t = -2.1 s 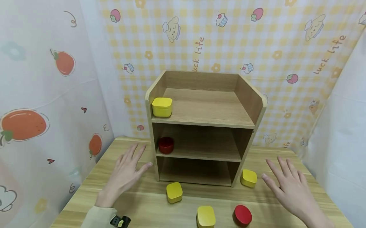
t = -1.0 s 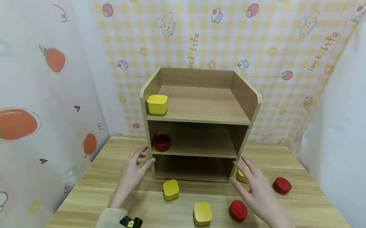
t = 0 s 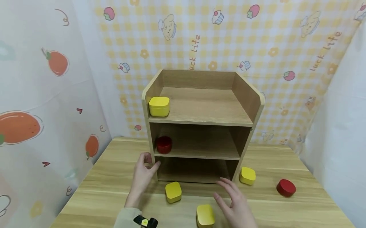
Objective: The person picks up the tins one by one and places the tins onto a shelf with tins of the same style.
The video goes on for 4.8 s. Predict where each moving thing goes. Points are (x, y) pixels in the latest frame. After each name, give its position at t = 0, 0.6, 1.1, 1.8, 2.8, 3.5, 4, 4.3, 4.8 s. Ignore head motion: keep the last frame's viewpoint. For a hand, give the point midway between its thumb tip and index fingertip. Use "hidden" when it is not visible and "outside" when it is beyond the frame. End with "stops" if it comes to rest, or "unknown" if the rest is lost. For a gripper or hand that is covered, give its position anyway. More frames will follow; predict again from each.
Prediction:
yellow square tin: (205, 216) (205, 216) (205, 215) (205, 215) (199, 190) (201, 167) (202, 146) (200, 129) (190, 109)
right hand: (214, 190) (202, 210) (204, 216) (202, 217) (195, 193) (199, 169) (201, 148) (199, 130) (187, 108)

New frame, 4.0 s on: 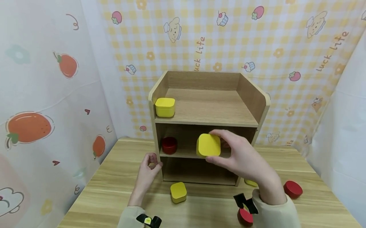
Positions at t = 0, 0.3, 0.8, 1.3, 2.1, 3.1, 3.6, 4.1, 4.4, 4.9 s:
yellow square tin: (208, 146) (205, 129) (195, 109) (190, 108) stops
right hand: (207, 148) (204, 130) (193, 108) (187, 105) (187, 108) (188, 103) (195, 121) (200, 151) (197, 165) (197, 172)

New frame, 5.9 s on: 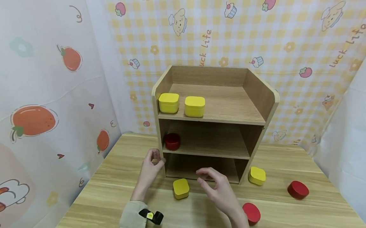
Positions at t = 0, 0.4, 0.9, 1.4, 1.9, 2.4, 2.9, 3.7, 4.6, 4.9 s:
yellow square tin: (181, 189) (181, 189) (181, 189) (181, 188) (181, 189) (180, 189) (181, 191) (185, 184) (189, 179) (191, 177)
right hand: (194, 179) (191, 184) (184, 186) (181, 187) (178, 188) (179, 191) (179, 193) (182, 187) (187, 183) (189, 181)

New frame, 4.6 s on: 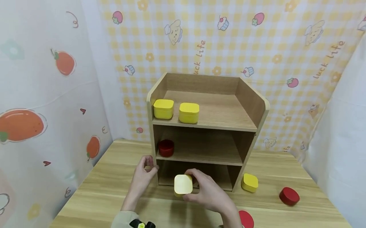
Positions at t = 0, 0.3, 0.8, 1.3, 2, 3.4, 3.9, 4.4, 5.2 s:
yellow square tin: (183, 185) (186, 183) (198, 180) (214, 165) (217, 142) (218, 114) stops
right hand: (181, 189) (183, 187) (196, 182) (212, 168) (217, 145) (218, 113) (217, 112) (218, 108) (245, 131)

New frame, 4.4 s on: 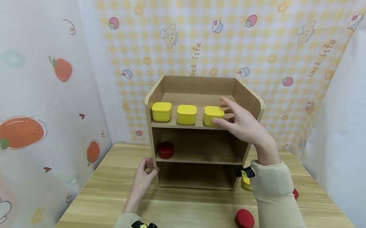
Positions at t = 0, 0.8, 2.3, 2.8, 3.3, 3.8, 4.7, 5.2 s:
yellow square tin: (246, 183) (246, 183) (246, 183) (246, 183) (246, 183) (246, 183) (252, 182) (255, 181)
right hand: (215, 109) (241, 130) (259, 172) (253, 175) (253, 178) (254, 181) (249, 185) (251, 183)

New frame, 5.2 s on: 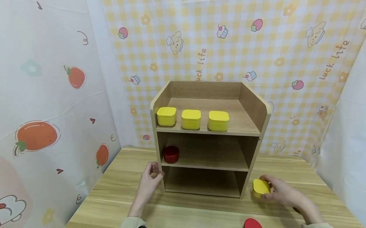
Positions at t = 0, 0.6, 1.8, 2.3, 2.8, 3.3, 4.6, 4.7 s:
yellow square tin: (261, 188) (262, 186) (266, 185) (273, 182) (272, 169) (268, 142) (250, 122) (250, 122)
right hand: (259, 191) (259, 190) (263, 187) (270, 185) (269, 171) (266, 145) (248, 123) (248, 122)

